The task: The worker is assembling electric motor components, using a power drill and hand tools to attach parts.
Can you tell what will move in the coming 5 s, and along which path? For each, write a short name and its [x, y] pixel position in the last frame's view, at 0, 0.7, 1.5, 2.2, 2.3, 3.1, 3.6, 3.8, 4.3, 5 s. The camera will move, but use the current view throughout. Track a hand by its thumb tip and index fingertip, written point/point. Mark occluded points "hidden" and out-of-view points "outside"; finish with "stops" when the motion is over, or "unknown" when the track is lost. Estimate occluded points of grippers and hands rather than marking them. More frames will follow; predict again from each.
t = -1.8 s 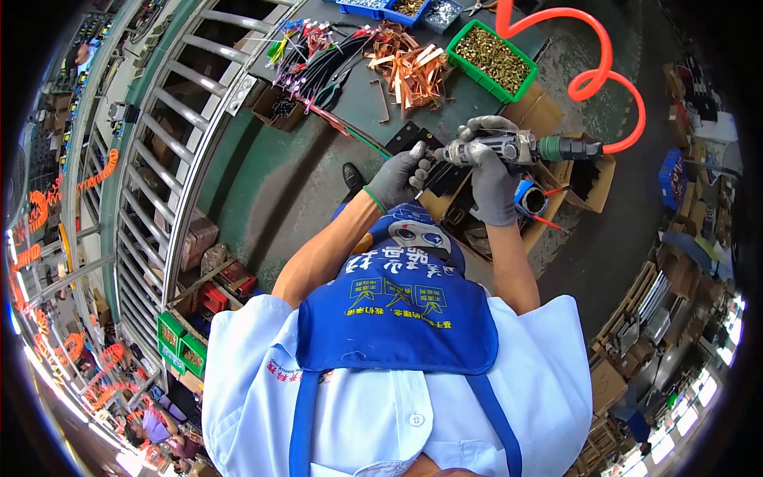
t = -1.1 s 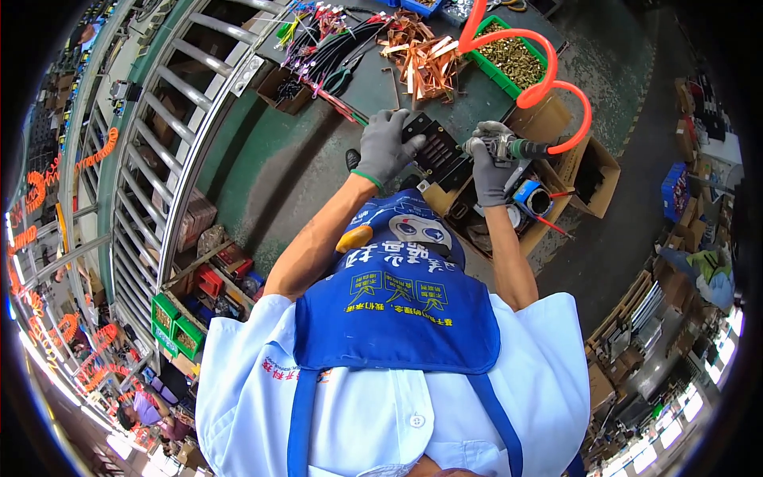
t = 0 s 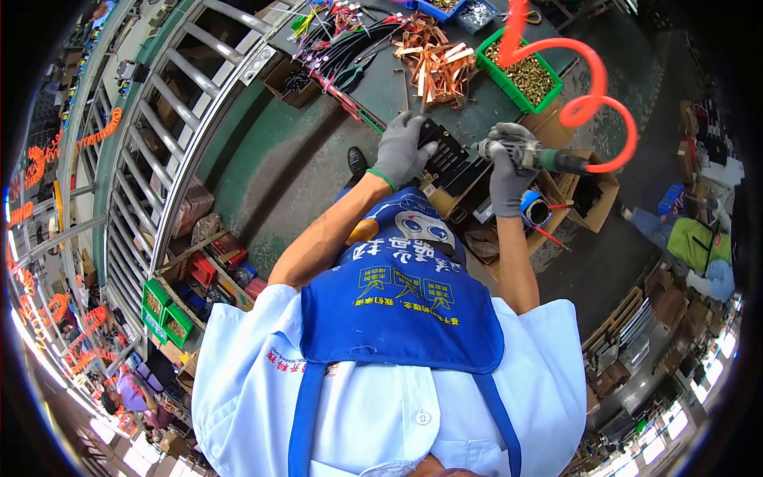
pneumatic screwdriver with orange coiled hose: [525, 155] [541, 147] [469, 117] [483, 105] [485, 103] [483, 111] [484, 110] [487, 115] [483, 107] [483, 108]
left hand: [432, 144]/[422, 124] [419, 141]/[419, 164] [462, 125]/[448, 106] [486, 130]/[471, 98] [486, 132]/[477, 96] [485, 133]/[472, 92] [494, 138]/[482, 99] [495, 137]/[480, 101] [489, 130]/[478, 95] [488, 130]/[478, 95]
right hand: [491, 142]/[504, 128] [509, 139]/[518, 118] [453, 117]/[461, 103] [451, 110]/[460, 102] [452, 111]/[460, 102] [462, 108]/[472, 94] [454, 114]/[465, 102] [454, 114]/[467, 102] [452, 112]/[462, 101] [452, 110]/[461, 102]

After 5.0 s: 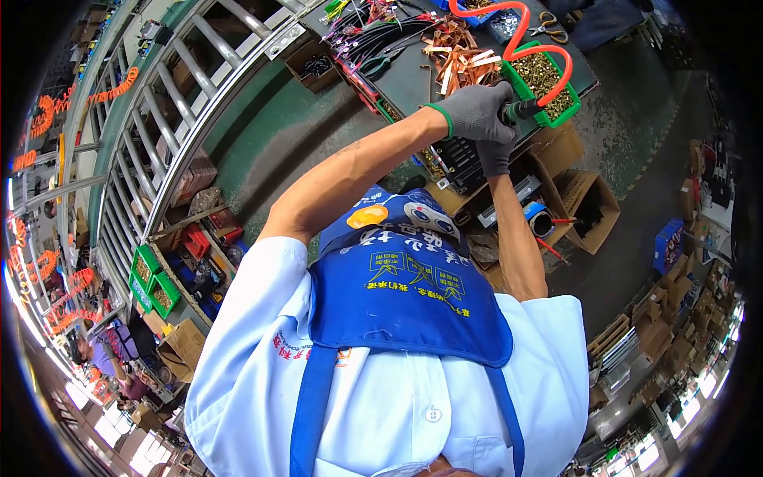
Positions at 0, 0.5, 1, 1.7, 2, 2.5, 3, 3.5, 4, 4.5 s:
pneumatic screwdriver with orange coiled hose: [507, 113] [509, 112] [509, 112] [551, 141] [563, 158] [553, 160] [521, 147] [510, 143] [523, 137] [524, 146]
black slotted metal bracket: [459, 155] [459, 155] [459, 155] [459, 155] [459, 155] [459, 155] [467, 153] [475, 161] stops
left hand: [510, 134]/[505, 100] [510, 135]/[506, 100] [510, 135]/[507, 100] [462, 118]/[470, 120] [458, 120]/[463, 131] [477, 129]/[481, 148] [454, 120]/[453, 118] [510, 169]/[525, 130] [528, 170]/[528, 127] [488, 125]/[486, 94]
right hand: [476, 112]/[485, 105] [477, 111]/[487, 103] [474, 112]/[488, 102] [524, 125]/[537, 111] [538, 143]/[550, 124] [523, 142]/[540, 130] [495, 140]/[507, 129] [487, 140]/[498, 130] [493, 135]/[506, 124] [499, 138]/[509, 126]

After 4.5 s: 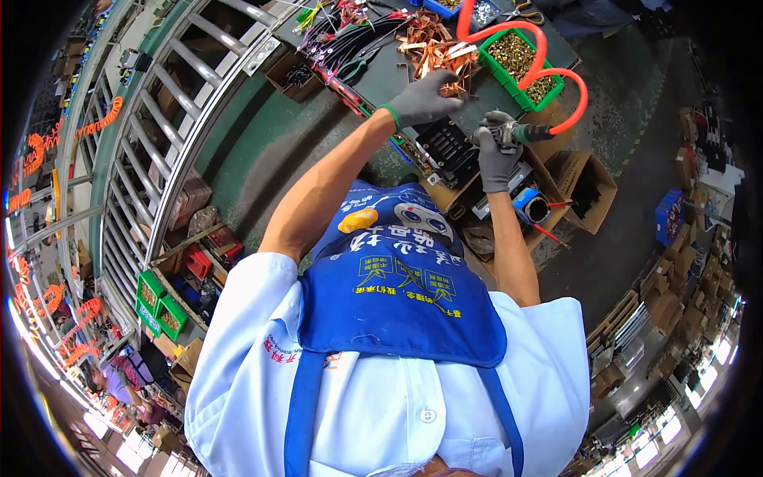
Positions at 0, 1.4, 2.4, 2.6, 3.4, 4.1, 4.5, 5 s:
pneumatic screwdriver with orange coiled hose: [508, 134] [523, 137] [505, 142] [507, 145] [501, 139] [557, 173] stops
left hand: [468, 117]/[464, 85] [433, 131]/[424, 116] [429, 138]/[423, 137] [432, 138]/[427, 138] [437, 136]/[430, 135] [428, 135]/[413, 114] [449, 138]/[449, 138] [429, 90]/[431, 94]
right hand: [482, 128]/[491, 115] [497, 128]/[508, 113] [479, 132]/[490, 121] [476, 135]/[488, 123] [474, 133]/[483, 119] [534, 157]/[550, 145] [533, 168]/[550, 154] [547, 169]/[560, 157]

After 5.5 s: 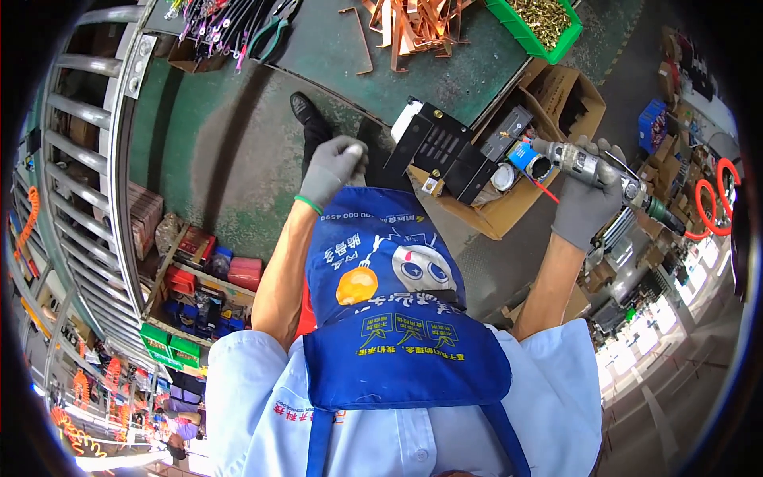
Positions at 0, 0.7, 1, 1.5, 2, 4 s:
pneumatic screwdriver with orange coiled hose: [602, 176] [543, 210] [545, 212] [525, 208] [514, 190] [481, 211]
black slotted metal bracket: [441, 148] [441, 148] [441, 148] [428, 126] [422, 125] [429, 139]
left hand: [362, 148]/[368, 152] [408, 184]/[413, 208] [394, 166]/[408, 175] [411, 142]/[413, 144] [410, 143]/[410, 146] [483, 233]/[487, 201]
right hand: [604, 170]/[614, 149] [516, 211]/[527, 173] [506, 207]/[520, 176] [483, 195]/[503, 174] [462, 179]/[481, 153] [445, 193]/[451, 170]

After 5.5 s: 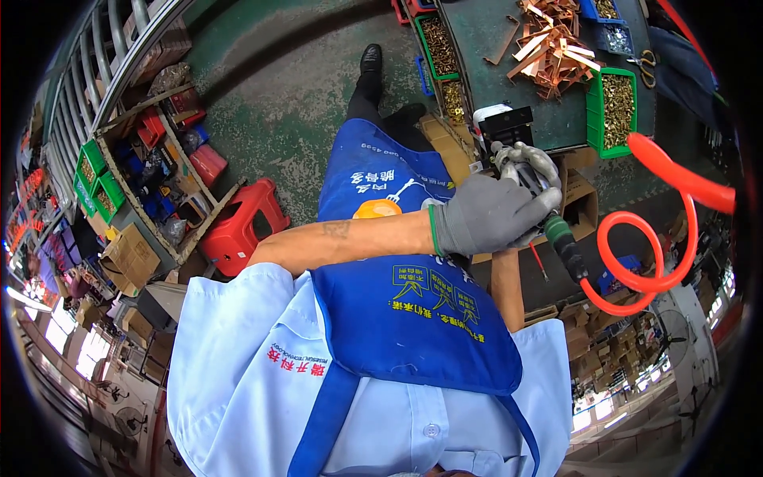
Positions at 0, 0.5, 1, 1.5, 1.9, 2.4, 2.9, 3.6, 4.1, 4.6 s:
pneumatic screwdriver with orange coiled hose: [536, 197] [582, 190] [579, 183] [579, 180] [579, 180] [619, 220] [595, 240] [601, 257] [597, 242] [587, 228]
black slotted metal bracket: [505, 130] [505, 130] [505, 130] [505, 130] [505, 130] [505, 130] [505, 130] [505, 130] [508, 143] [511, 144]
left hand: [528, 224]/[552, 200] [574, 216]/[601, 194] [566, 207]/[597, 183] [567, 207]/[598, 177] [568, 207]/[597, 178] [496, 166]/[508, 150] [493, 153]/[498, 162] [513, 158]/[508, 181] [495, 113]/[477, 102] [491, 113]/[478, 111]
right hand: [540, 185]/[541, 161] [593, 179]/[589, 158] [584, 166]/[583, 150] [585, 164]/[580, 147] [591, 175]/[577, 140] [605, 193]/[628, 181] [578, 221]/[601, 206] [586, 243]/[609, 226] [587, 205]/[607, 206] [574, 189]/[594, 189]

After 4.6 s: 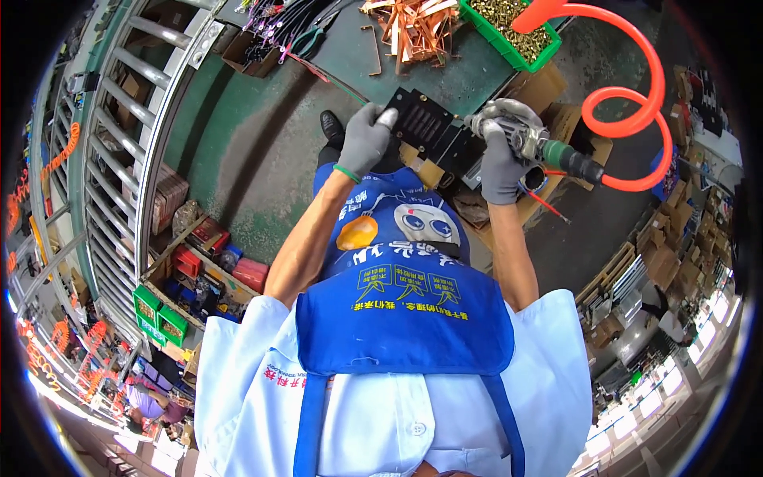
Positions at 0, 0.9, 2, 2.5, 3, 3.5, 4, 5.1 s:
pneumatic screwdriver with orange coiled hose: [531, 142] [503, 116] [497, 106] [489, 139] [505, 118] [491, 109] [521, 102] [499, 111]
black slotted metal bracket: [426, 124] [418, 119] [403, 104] [403, 104] [419, 113] [421, 115] stops
left hand: [393, 112]/[387, 118] [382, 110]/[377, 121] [503, 128]/[505, 88] [501, 135]/[493, 109] [419, 91]/[397, 81] stops
right hand: [488, 118]/[508, 102] [462, 102]/[479, 84] [456, 102]/[478, 79] [450, 114]/[468, 90] [466, 106]/[479, 86] [452, 103]/[462, 84] [487, 93]/[497, 77] [459, 102]/[469, 84]

